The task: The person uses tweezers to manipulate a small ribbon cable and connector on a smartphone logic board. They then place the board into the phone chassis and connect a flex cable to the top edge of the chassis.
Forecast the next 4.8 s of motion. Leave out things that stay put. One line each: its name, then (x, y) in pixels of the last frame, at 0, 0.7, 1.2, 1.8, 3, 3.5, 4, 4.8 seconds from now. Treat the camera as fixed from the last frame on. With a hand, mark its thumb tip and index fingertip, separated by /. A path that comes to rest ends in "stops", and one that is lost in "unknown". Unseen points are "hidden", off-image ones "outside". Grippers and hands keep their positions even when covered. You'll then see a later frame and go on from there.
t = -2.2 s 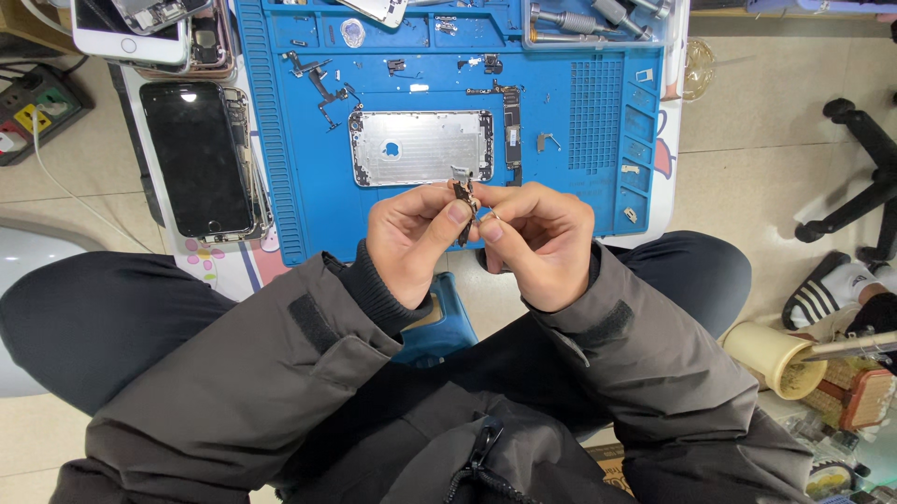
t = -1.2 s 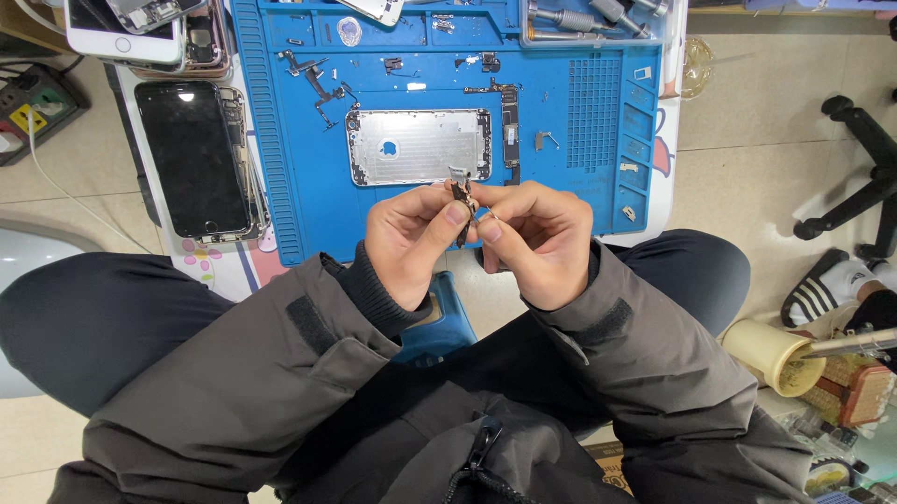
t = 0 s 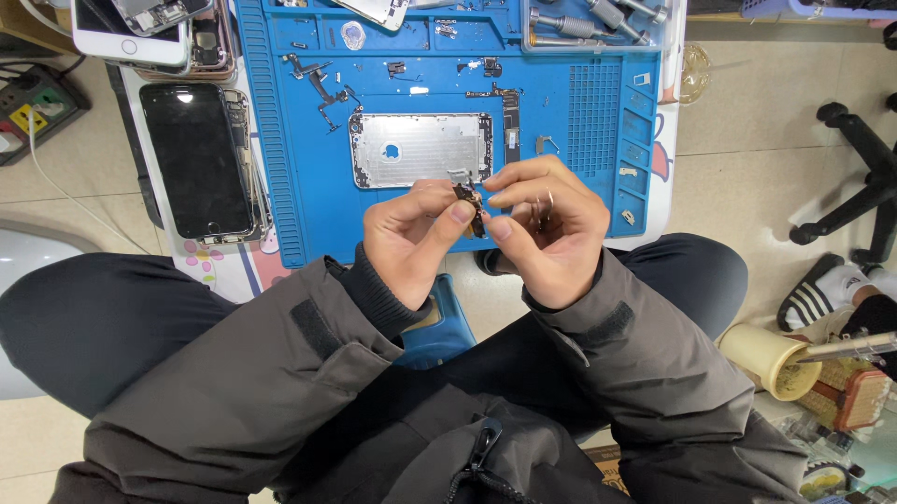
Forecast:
black flex cable with silver connector: (469, 202) (488, 203) (471, 192) (449, 223) (420, 187) (467, 174) (466, 186) (466, 197)
curved metal tweezers: (542, 210) (549, 212) (547, 205) (511, 148) outside (504, 174) (506, 192) (498, 210)
left hand: (466, 203)/(471, 209) (477, 199)/(484, 206) (464, 187)/(475, 197) (442, 230)/(466, 230) (418, 191)/(436, 192) (469, 183)/(471, 149) (470, 183)/(473, 180) (471, 196)/(470, 198)
right hand: (494, 211)/(494, 203) (490, 197)/(495, 203) (509, 193)/(506, 209) (458, 129)/(466, 152) (297, 6)/outside (517, 177)/(492, 170) (522, 189)/(494, 170) (501, 213)/(481, 190)

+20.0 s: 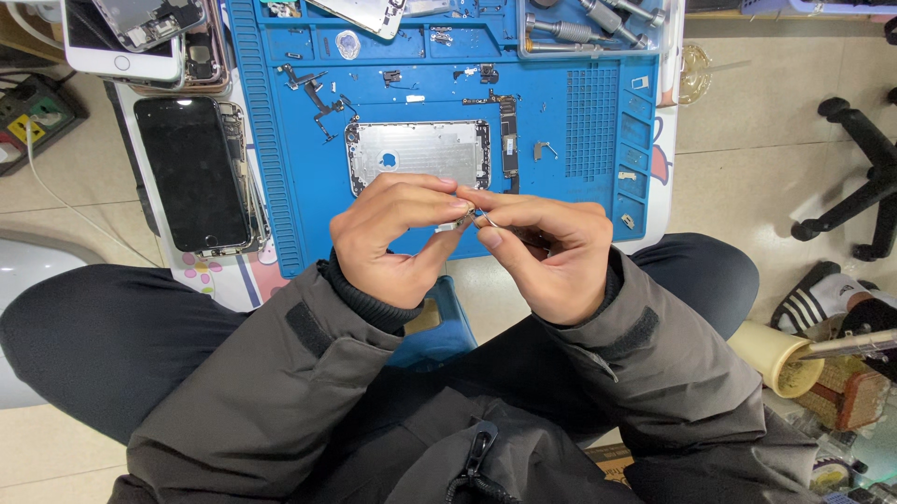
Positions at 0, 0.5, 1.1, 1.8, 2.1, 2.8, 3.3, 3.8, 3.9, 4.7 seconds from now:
curved metal tweezers: (493, 225) (493, 226) (491, 227) (490, 226) (490, 223) (501, 218) (533, 223) (521, 221) (520, 219) (552, 208)
left hand: (463, 210)/(465, 210) (465, 208)/(465, 211) (458, 208)/(464, 211) (460, 204)/(465, 209) (462, 204)/(465, 209) (466, 202)/(466, 204) (471, 209)/(476, 208) (469, 213)/(478, 224) (470, 214)/(478, 225) (476, 235)/(475, 228)
right hand: (475, 227)/(473, 233) (474, 227)/(471, 232) (478, 226)/(473, 232) (477, 224)/(472, 229) (474, 221)/(469, 226) (483, 218)/(486, 215) (484, 215)/(487, 210) (492, 219)/(488, 229) (494, 219)/(488, 230) (524, 202)/(523, 222)

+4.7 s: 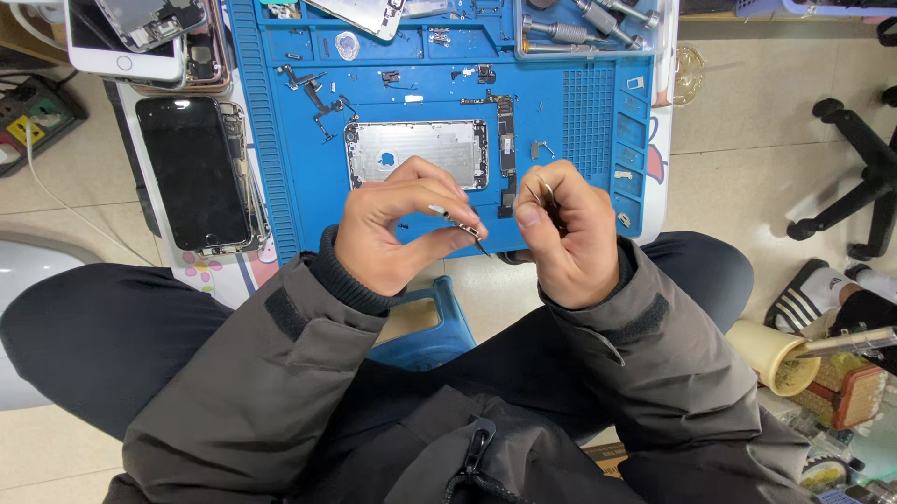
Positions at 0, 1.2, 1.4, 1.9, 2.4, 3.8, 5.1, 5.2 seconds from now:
black flex cable with silver connector: (462, 227) (404, 237) (422, 205) (436, 147) (418, 124) outside hidden hidden
curved metal tweezers: (551, 204) (316, 4) (414, 51) (609, 144) (582, 157) (580, 174) (595, 129) (592, 117)
left hand: (477, 231)/(475, 224) (420, 245)/(411, 234) (429, 212)/(420, 197) (438, 166)/(446, 140) (412, 158)/(422, 144) (279, 44)/(280, 64) (293, 47)/(291, 53) (293, 51)/(288, 51)
right hand: (523, 199)/(522, 219) (306, 12)/(301, 2) (411, 3)/(433, 33) (594, 139)/(590, 122) (579, 162)/(591, 136) (587, 195)/(587, 175) (595, 154)/(599, 125) (591, 150)/(596, 119)

